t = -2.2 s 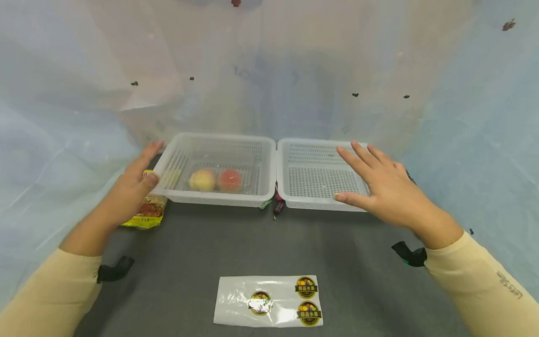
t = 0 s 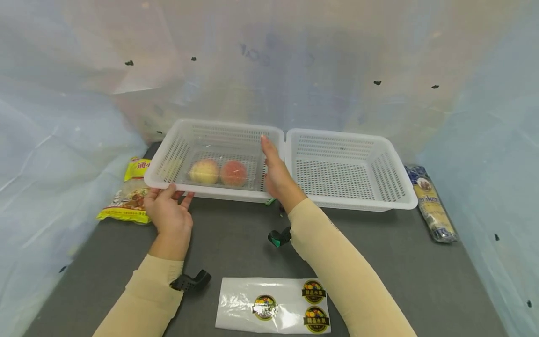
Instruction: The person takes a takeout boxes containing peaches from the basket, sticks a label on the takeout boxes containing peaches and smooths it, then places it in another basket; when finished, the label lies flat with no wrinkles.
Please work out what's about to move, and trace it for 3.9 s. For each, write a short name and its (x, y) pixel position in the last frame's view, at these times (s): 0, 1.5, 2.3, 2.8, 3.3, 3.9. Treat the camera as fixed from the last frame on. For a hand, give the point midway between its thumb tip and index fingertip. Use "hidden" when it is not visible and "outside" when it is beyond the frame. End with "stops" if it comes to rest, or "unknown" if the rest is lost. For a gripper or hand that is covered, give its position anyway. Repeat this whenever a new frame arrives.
clear plastic box of peaches: (221, 165) (214, 165) (214, 147) (230, 150) (261, 183) (288, 242)
right hand: (260, 136) (240, 151) (251, 137) (272, 147) (307, 177) (330, 231)

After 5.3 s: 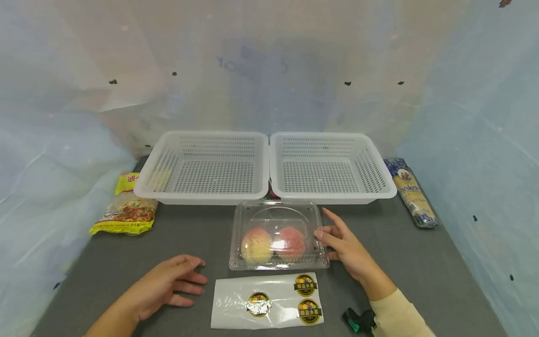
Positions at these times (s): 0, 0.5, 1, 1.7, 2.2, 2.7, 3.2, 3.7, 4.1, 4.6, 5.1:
white sticker backing sheet: (267, 301) (269, 301) (296, 297) (295, 211) (290, 194) (292, 195) (294, 200) (294, 200) (288, 202) (298, 221) (290, 262)
round black and gold fruit label: (259, 304) (260, 305) (292, 301) (286, 214) (287, 197) (286, 198) (288, 203) (289, 205) (294, 200) (314, 186) (310, 193)
left hand: (196, 264) (219, 294) (247, 294) (240, 209) (241, 190) (242, 192) (246, 194) (246, 194) (247, 195) (252, 211) (245, 249)
right hand: (318, 220) (333, 214) (348, 201) (345, 181) (321, 180) (297, 189) (291, 199) (293, 200) (300, 195) (322, 181) (317, 196)

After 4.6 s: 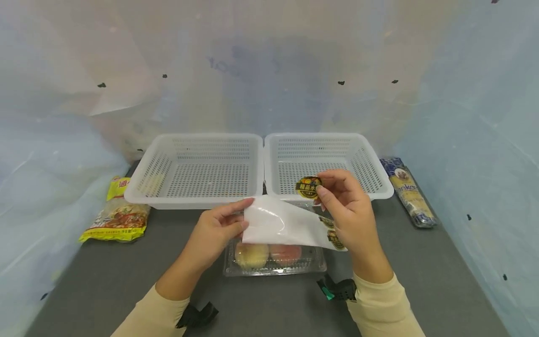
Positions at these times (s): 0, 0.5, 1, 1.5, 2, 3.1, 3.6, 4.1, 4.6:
white sticker backing sheet: (293, 225) (286, 267) (290, 311) stops
round black and gold fruit label: (309, 188) (305, 195) (298, 206) (287, 214) (274, 219) (271, 226) stops
left hand: (247, 214) (239, 254) (238, 300) (222, 259) (257, 219) (263, 227) (264, 228) (265, 231) (267, 239)
right hand: (317, 183) (312, 199) (306, 208) (293, 214) (280, 219) (276, 225) (274, 226) (272, 231) (271, 234)

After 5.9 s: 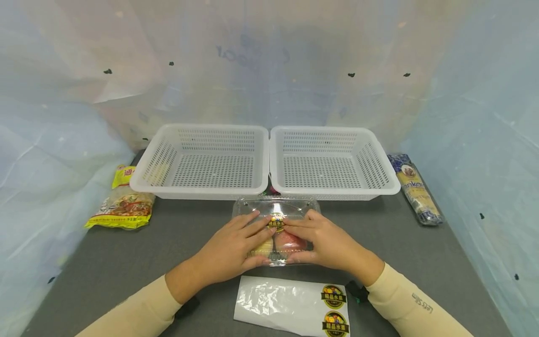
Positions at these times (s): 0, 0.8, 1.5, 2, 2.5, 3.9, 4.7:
clear plastic box of peaches: (277, 231) (277, 231) (277, 231) (277, 231) (279, 233) (291, 239) (307, 206)
round black and gold fruit label: (276, 223) (276, 223) (276, 223) (276, 223) (277, 222) (289, 229) (301, 195)
left hand: (269, 247) (269, 251) (216, 207) (214, 210) (231, 224) (244, 229) (255, 197)
right hand: (282, 247) (284, 246) (332, 209) (387, 194) (393, 197) (380, 190) (372, 189)

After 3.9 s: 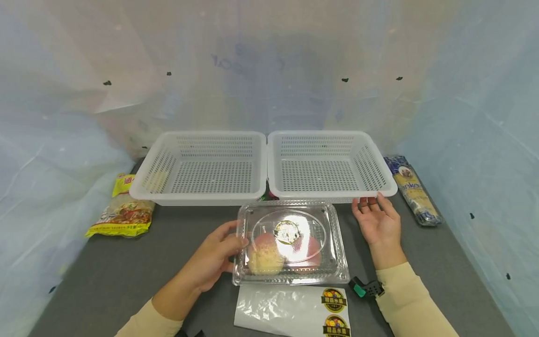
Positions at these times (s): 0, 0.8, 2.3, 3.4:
clear plastic box of peaches: (290, 242) (304, 209) (326, 162) (325, 174)
round black and gold fruit label: (287, 232) (299, 198) (325, 150) (325, 162)
left hand: (244, 234) (254, 201) (286, 148) (295, 152)

